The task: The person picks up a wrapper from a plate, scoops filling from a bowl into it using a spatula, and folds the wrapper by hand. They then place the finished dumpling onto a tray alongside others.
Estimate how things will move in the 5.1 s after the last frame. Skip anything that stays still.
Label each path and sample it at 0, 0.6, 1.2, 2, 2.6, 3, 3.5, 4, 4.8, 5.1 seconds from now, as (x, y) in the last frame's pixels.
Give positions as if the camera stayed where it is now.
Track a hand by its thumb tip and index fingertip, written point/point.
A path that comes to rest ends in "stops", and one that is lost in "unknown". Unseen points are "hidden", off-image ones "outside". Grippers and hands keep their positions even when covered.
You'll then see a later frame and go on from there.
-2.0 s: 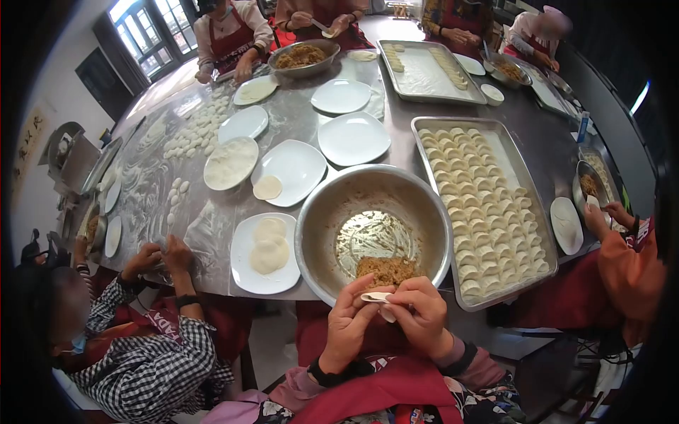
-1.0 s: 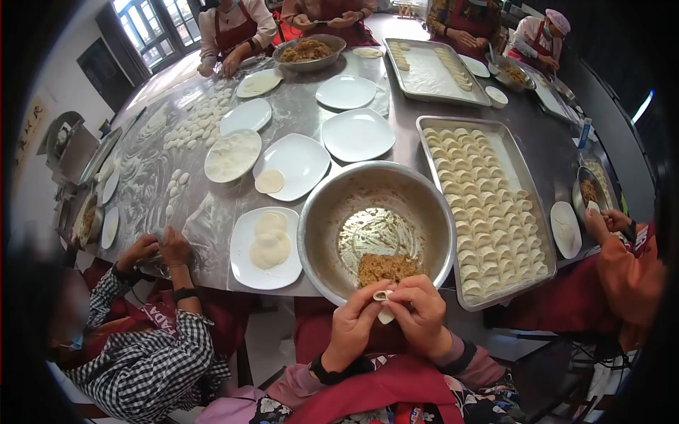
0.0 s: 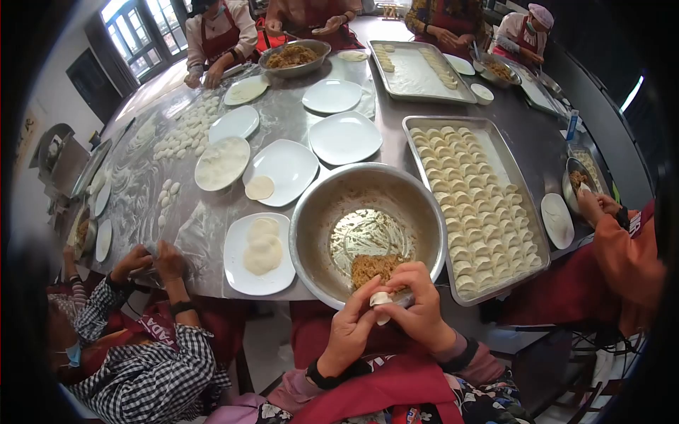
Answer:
white dumpling: (381, 304) (393, 317) (411, 303) (408, 300) (414, 309) (420, 315) (408, 319) (410, 320) hidden hidden
left hand: (380, 311)/(375, 278) (389, 312)/(384, 279) (410, 308)/(411, 285) (387, 310)/(400, 280) (379, 306)/(410, 284) (383, 313)/(412, 291) (380, 314)/(409, 290) (390, 302)/(416, 295) stops
right hand: (381, 305)/(388, 282) (387, 314)/(381, 305) (410, 306)/(407, 291) (408, 299)/(406, 279) (421, 306)/(425, 283) (428, 309)/(425, 292) (407, 316)/(404, 299) (412, 316)/(409, 304) (395, 335)/(393, 326) (391, 333)/(395, 325)

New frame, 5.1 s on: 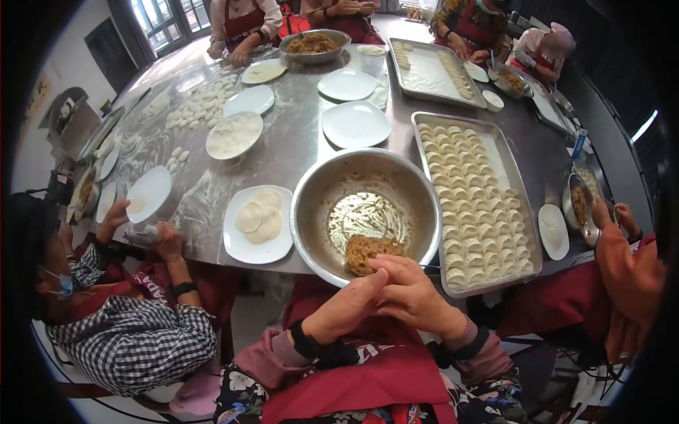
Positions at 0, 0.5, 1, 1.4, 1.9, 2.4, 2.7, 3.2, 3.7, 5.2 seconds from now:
white dumpling: hidden hidden (389, 293) (397, 293) (420, 299) (511, 228) (521, 181) (506, 179) stops
flat metal spatula: (430, 268) (430, 268) (430, 268) (430, 268) (430, 268) (430, 268) (430, 268) (430, 268) (430, 268) (403, 269)
left hand: (378, 271)/(405, 278) (376, 270)/(406, 284) (366, 261)/(406, 270) (363, 268)/(408, 273) (379, 267)/(418, 265) (348, 249)/(380, 239) (296, 258)/(325, 244) (319, 248)/(335, 236) (315, 246)/(330, 235) (246, 209)/(243, 199)
right hand: (378, 307)/(382, 299) (387, 304)/(384, 295) (393, 292)/(388, 283) (403, 291)/(401, 273) (418, 300)/(425, 274) (505, 231)/(505, 218) (518, 181)/(519, 174) (506, 181)/(504, 174) (508, 181)/(503, 175) (422, 282)/(421, 265)

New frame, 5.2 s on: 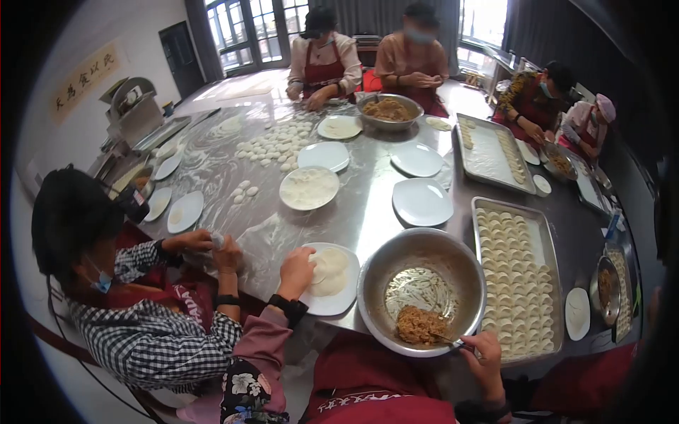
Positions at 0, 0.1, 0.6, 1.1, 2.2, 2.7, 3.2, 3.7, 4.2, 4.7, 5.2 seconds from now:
white dumpling wrapper: (324, 276) (325, 275) (319, 275) (320, 274) (333, 306) (355, 316) (404, 315) (414, 316) (411, 319) (410, 322) (404, 317)
flat metal spatula: (449, 341) (448, 345) (445, 342) (445, 342) (458, 322) (460, 322) (463, 320) (430, 336) (444, 331) (447, 327) (449, 322)
left hand: (313, 263)/(312, 253) (313, 263)/(312, 255) (312, 260)/(311, 257) (315, 261)/(311, 255) (320, 305)/(332, 295) (341, 314)/(357, 303) (385, 307)/(405, 299) (390, 306)/(421, 303) (386, 305)/(418, 305) (386, 307)/(419, 308) (380, 305)/(412, 303)
right hand: (461, 354)/(464, 340) (455, 350)/(457, 341) (446, 351)/(449, 345) (446, 349)/(448, 345) (473, 321)/(467, 319) (471, 317)/(465, 317) (488, 325)/(482, 319) (434, 368)/(431, 357) (475, 342)/(469, 335) (478, 337)/(472, 330) (478, 335)/(474, 329)

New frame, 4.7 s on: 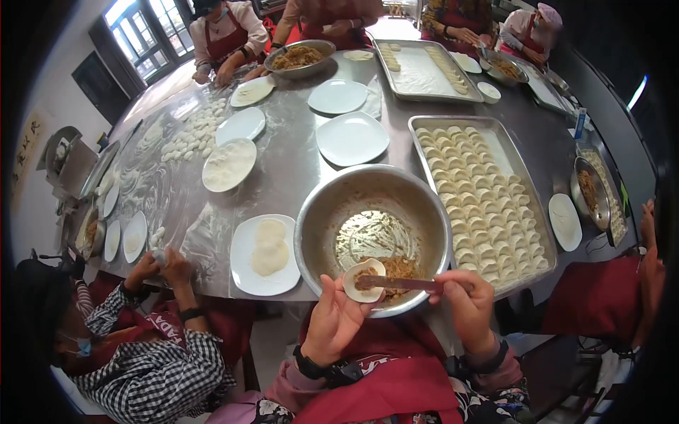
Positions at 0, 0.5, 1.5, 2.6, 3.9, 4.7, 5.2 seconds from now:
white dumpling wrapper: (364, 281) (353, 278) (360, 288) (377, 300) (359, 304) stops
flat metal spatula: (401, 283) (402, 276) (419, 282) (440, 284) stops
left hand: (322, 275)/(366, 264) (312, 276)/(354, 260) (322, 273)/(356, 263) (376, 308)/(381, 285) (367, 310)/(368, 288) (362, 309)/(365, 291) (359, 308)/(357, 283)
right hand: (444, 286)/(435, 279) (444, 284)/(436, 278) (432, 296)/(429, 282) (395, 294)/(396, 284) (379, 302)/(382, 298) (372, 310)/(377, 302) (373, 303)/(376, 297)

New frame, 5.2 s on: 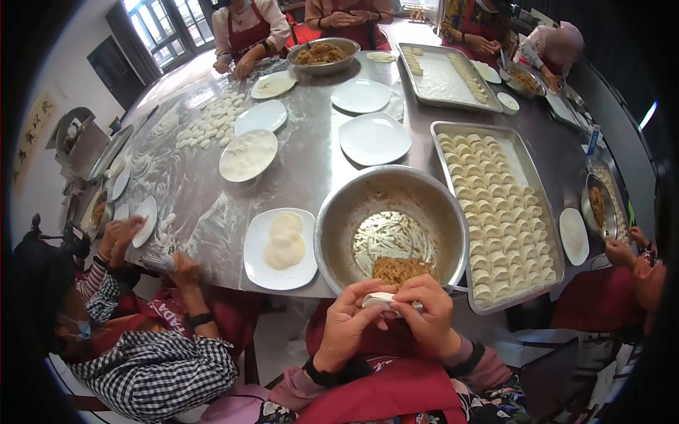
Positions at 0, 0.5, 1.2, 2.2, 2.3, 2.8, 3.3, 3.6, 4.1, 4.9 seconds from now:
white dumpling wrapper: (382, 302) (390, 304) (387, 297) (394, 303) (393, 305) (392, 303) (388, 305) (383, 307) (385, 310) (408, 323)
left hand: (379, 307)/(378, 281) (389, 315)/(390, 289) (390, 306)/(392, 282) (394, 309)/(395, 284) (391, 309)/(389, 282) (391, 307)/(396, 285) (386, 309)/(385, 280) (382, 315)/(379, 284) (382, 312)/(373, 279) (404, 327)/(407, 306)
right hand: (394, 303)/(398, 296) (394, 301)/(400, 296) (395, 299)/(401, 294) (401, 302)/(405, 295) (400, 305)/(405, 298) (396, 304)/(402, 300) (391, 304)/(395, 296) (384, 305)/(386, 298) (385, 309)/(385, 299) (401, 327)/(396, 321)

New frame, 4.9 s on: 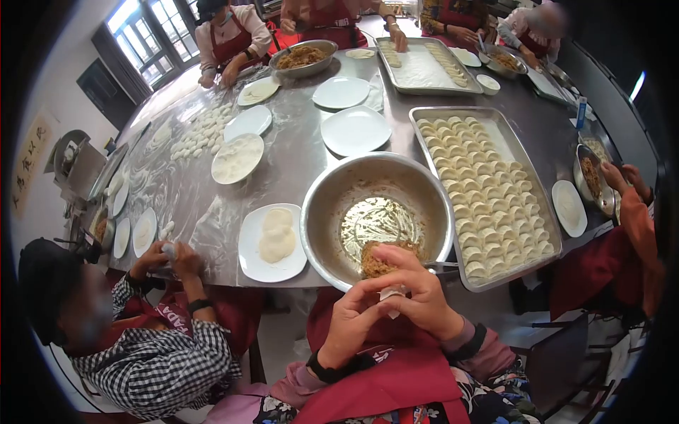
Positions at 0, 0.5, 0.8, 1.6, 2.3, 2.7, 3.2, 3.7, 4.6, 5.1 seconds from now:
white dumpling wrapper: (392, 298) (401, 313) (403, 319) (414, 297) (398, 303) (403, 305) (401, 304) (402, 306) (415, 300) (409, 303)
left hand: (388, 304)/(390, 282) (404, 325)/(399, 302) (403, 337)/(396, 305) (371, 293)/(406, 276) (371, 291)/(405, 281) (378, 289)/(414, 283) (385, 291)/(417, 290) (377, 287)/(416, 285) (367, 285)/(416, 276) (369, 285)/(412, 276)
right hand: (384, 301)/(377, 295) (405, 318)/(400, 313) (406, 318)/(401, 305) (422, 293)/(417, 276) (405, 300)/(402, 290) (404, 303)/(398, 298) (398, 318)/(393, 311) (406, 309)/(401, 303) (417, 306)/(420, 283) (404, 311)/(409, 287)

